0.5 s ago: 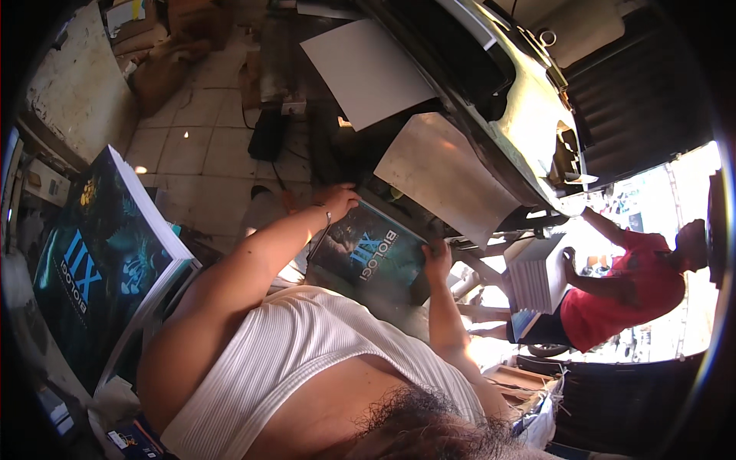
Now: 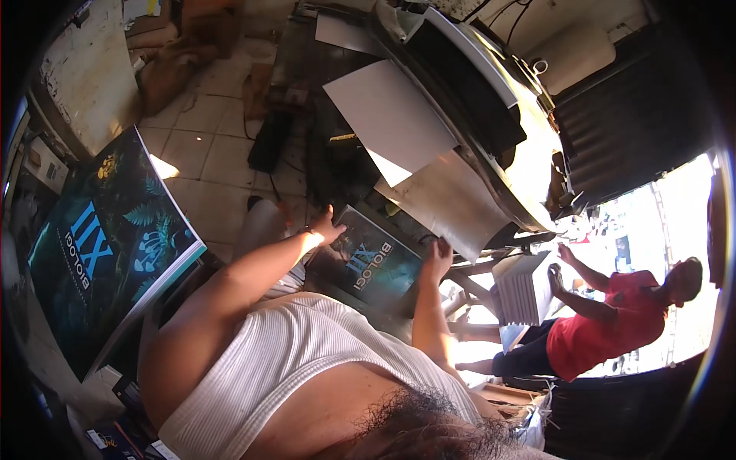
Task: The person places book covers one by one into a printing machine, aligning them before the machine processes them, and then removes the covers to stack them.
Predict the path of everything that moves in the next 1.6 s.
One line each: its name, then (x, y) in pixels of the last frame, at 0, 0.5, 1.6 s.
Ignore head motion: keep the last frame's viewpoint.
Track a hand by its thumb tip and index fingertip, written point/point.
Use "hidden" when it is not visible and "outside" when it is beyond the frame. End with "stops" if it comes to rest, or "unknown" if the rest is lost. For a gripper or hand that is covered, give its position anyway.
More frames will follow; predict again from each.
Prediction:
book cover with white inner side: (389, 118) (414, 131) (482, 161)
left hand: (340, 228)/(329, 215) (287, 234)/(278, 207) (288, 232)/(280, 208)
right hand: (432, 240)/(439, 236) (453, 151)/(447, 138) (485, 187)/(489, 173)

